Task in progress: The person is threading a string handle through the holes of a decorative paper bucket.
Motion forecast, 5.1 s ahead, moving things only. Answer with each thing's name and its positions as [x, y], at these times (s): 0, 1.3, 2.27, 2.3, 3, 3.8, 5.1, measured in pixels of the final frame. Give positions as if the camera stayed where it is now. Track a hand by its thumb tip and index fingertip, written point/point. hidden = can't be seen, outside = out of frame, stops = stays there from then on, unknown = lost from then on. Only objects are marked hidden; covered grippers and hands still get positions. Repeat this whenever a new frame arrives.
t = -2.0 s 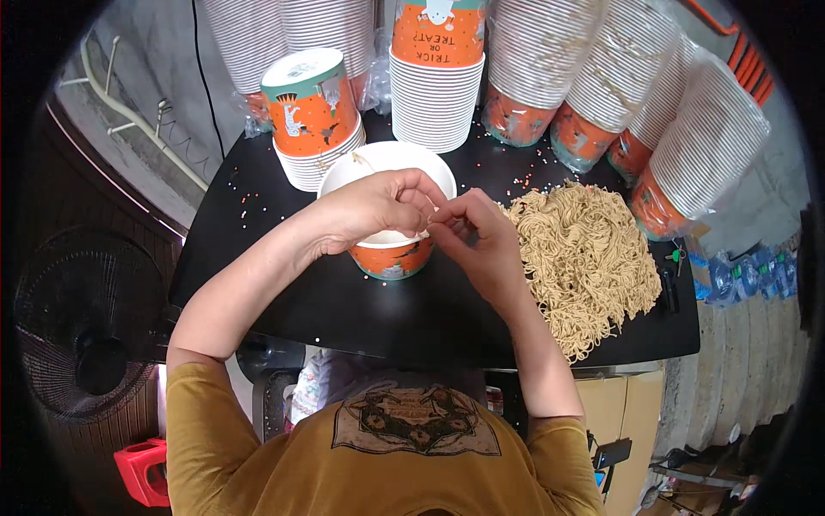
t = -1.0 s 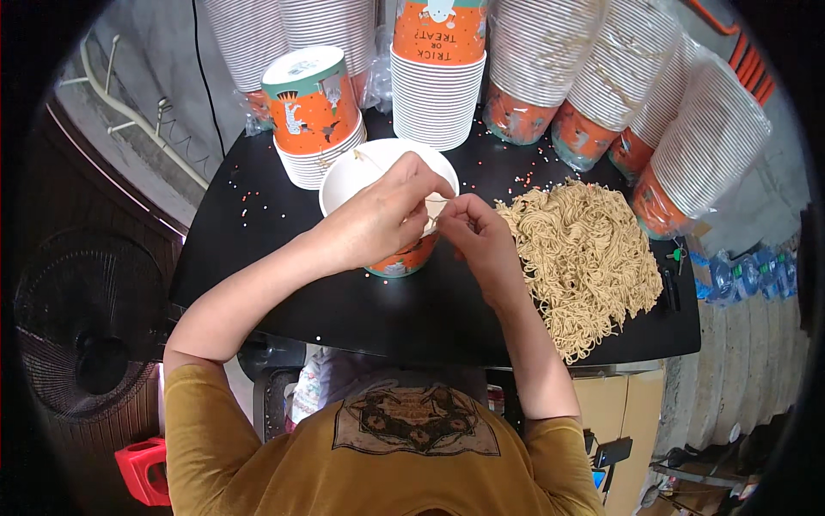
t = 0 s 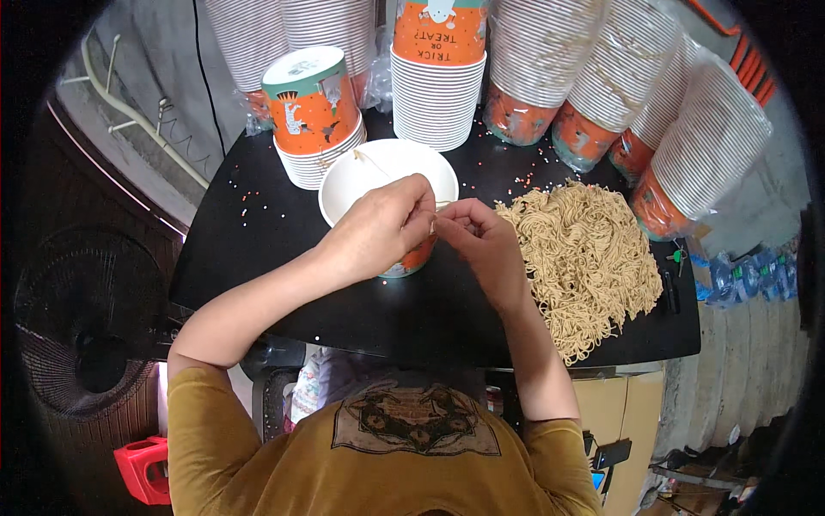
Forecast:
left hand: [427, 218]/[419, 211] [416, 216]/[412, 213] [413, 220]/[409, 225] [414, 219]/[411, 223] [423, 213]/[418, 210] [417, 232]/[418, 220] [419, 212]/[417, 212]

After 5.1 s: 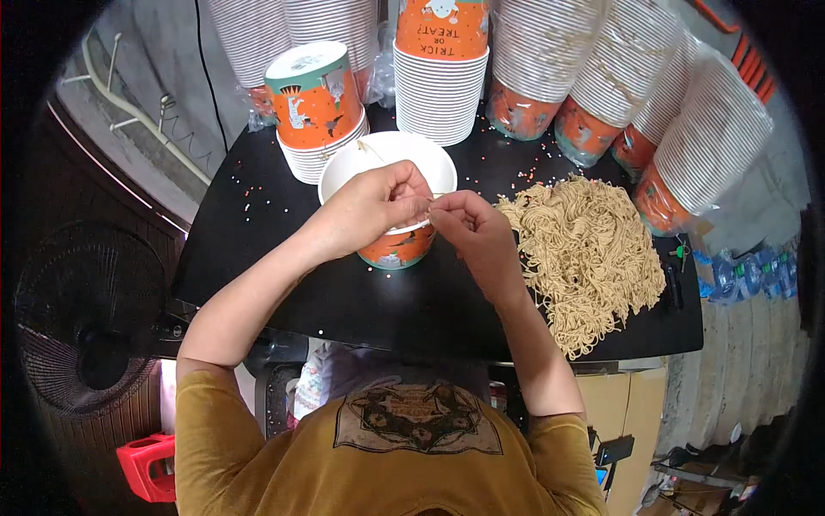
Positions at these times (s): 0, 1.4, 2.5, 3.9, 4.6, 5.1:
left hand: [423, 205]/[421, 205] [439, 211]/[429, 214] stops
right hand: [434, 216]/[434, 214] [447, 206]/[444, 205] [446, 214]/[460, 197] [454, 214]/[462, 204] [451, 209]/[455, 207] [454, 207]/[454, 207]

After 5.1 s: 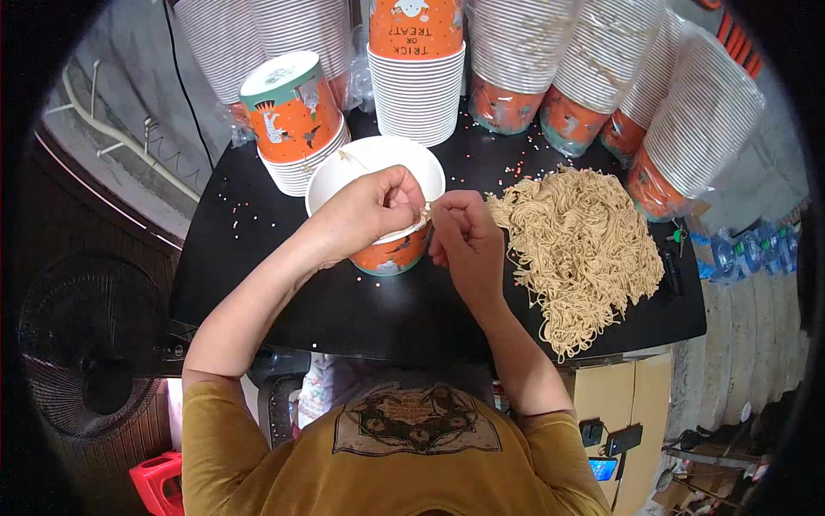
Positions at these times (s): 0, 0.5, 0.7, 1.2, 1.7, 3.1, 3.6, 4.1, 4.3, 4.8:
tan string handle: [427, 208] [428, 208] [429, 207] [431, 206] [428, 208] [424, 207] [426, 206] [429, 205] [435, 208] [405, 212]
left hand: [417, 216]/[416, 210] [417, 212]/[413, 213] [417, 211]/[413, 210] [411, 216]/[415, 212] [415, 210]/[409, 210] [417, 210]/[409, 202] [417, 213]/[412, 207] [419, 218]/[411, 207] [411, 235]/[397, 224] [353, 248]/[347, 237]
right hand: [437, 212]/[436, 211] [435, 213]/[436, 214] [435, 210]/[436, 213] [437, 208]/[439, 212] [434, 213]/[434, 212] [423, 215]/[428, 210] [428, 214]/[433, 211] [440, 209]/[439, 205] [456, 202]/[454, 192] [421, 193]/[418, 184]

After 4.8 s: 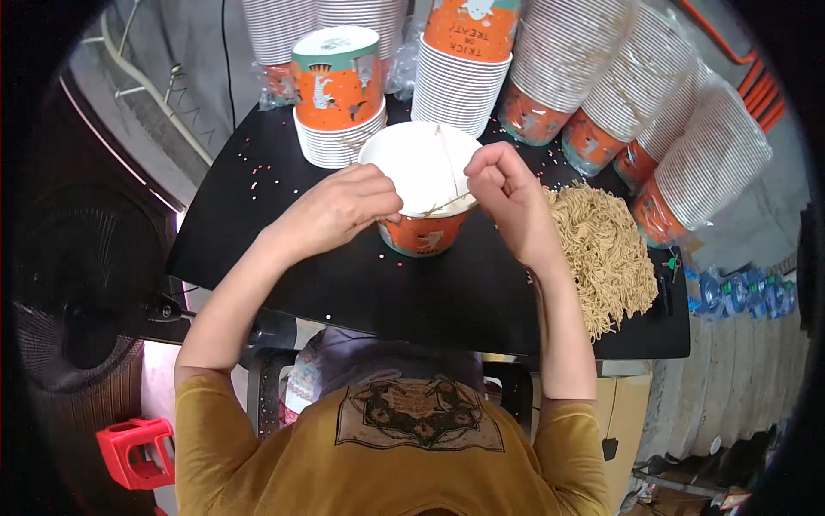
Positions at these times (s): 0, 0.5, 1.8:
tan string handle: [454, 193] [418, 184] [428, 161]
left hand: [392, 221]/[388, 210] [351, 199]/[365, 197] [366, 205]/[372, 200]
right hand: [471, 178]/[470, 170] [428, 166]/[423, 158] [440, 133]/[436, 121]

